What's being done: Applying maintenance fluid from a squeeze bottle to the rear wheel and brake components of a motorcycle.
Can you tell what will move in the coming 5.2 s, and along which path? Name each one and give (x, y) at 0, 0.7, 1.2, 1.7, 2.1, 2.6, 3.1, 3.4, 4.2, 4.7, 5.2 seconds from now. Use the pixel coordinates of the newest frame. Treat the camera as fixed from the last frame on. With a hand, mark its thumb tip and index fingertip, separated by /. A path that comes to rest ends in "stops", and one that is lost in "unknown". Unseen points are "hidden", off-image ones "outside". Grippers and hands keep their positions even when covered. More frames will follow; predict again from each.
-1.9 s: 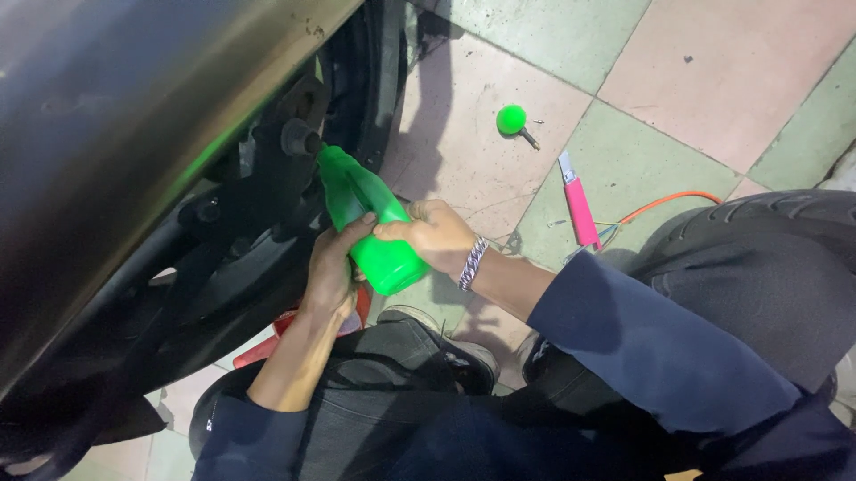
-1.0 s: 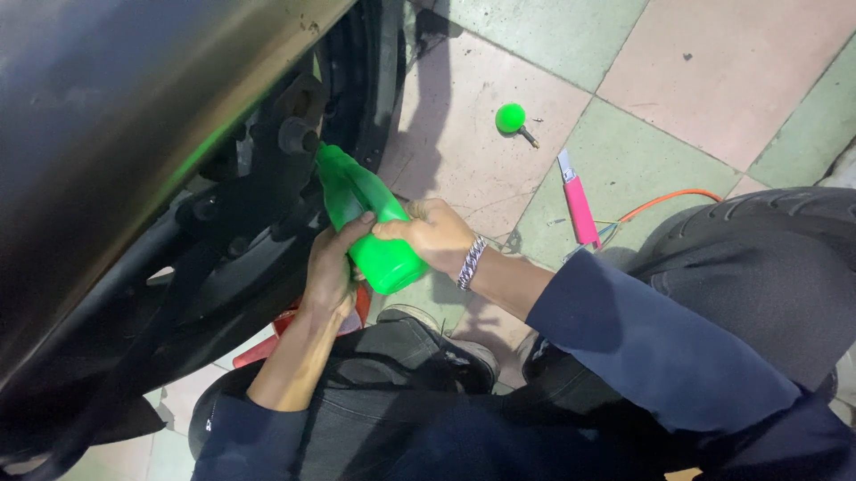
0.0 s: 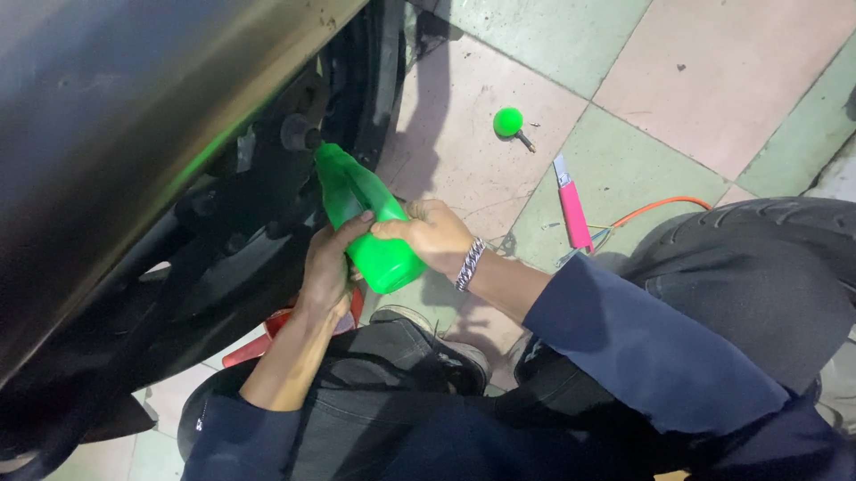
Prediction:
left hand: (367, 212)/(364, 226) (367, 211)/(363, 226) (367, 212)/(361, 225) (367, 214)/(363, 227) (369, 216)/(362, 228) (377, 213)/(378, 227) (354, 209)/(377, 212) (354, 220)/(371, 220) stops
right hand: (373, 229)/(386, 235) (377, 229)/(386, 232) (375, 229)/(386, 233) (378, 230)/(388, 233) (375, 229)/(387, 234) (365, 271)/(391, 224) (354, 256)/(404, 216) (353, 260)/(397, 234) (364, 252)/(398, 237) stops

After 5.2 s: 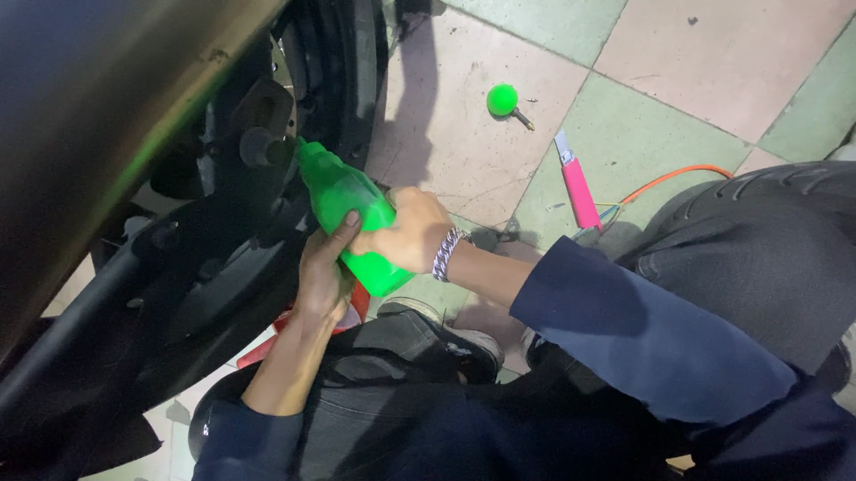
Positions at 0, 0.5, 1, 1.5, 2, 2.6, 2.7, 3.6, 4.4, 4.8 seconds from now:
left hand: (351, 215)/(358, 216) (353, 218)/(359, 216) (355, 218)/(357, 218) (355, 216)/(358, 216) (354, 219)/(355, 218) (344, 212)/(353, 211) (345, 214)/(349, 215) (337, 215)/(345, 217) stops
right hand: (351, 248)/(387, 235) (350, 250)/(386, 234) (353, 248)/(386, 232) (358, 247)/(385, 233) (355, 249)/(386, 233) (348, 256)/(379, 229) (338, 254)/(370, 220) (350, 233)/(377, 242) (345, 242)/(369, 242) (342, 241)/(368, 239)

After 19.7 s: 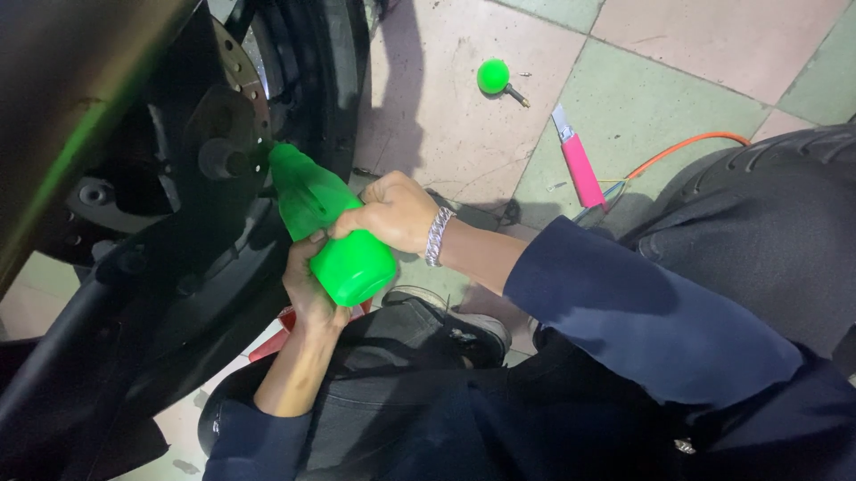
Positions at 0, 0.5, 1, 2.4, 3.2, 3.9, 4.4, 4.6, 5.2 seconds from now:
green plastic squeeze bottle: (329, 227) (329, 227) (328, 226) (328, 226) (330, 224) (331, 224) (335, 204) stops
left hand: (321, 235)/(324, 228) (320, 235)/(323, 228) (319, 237)/(322, 230) (321, 236)/(323, 230) (322, 234)/(324, 229) (324, 233)/(327, 228) (298, 207)/(324, 233) (294, 204)/(333, 251) (325, 198)/(327, 208)
right hand: (337, 233)/(373, 234) (338, 233)/(372, 233) (337, 231)/(373, 233) (333, 232)/(373, 234) (336, 228)/(373, 231) (337, 232)/(366, 229) (348, 174)/(339, 191) (354, 175)/(326, 184) (345, 201)/(328, 213)

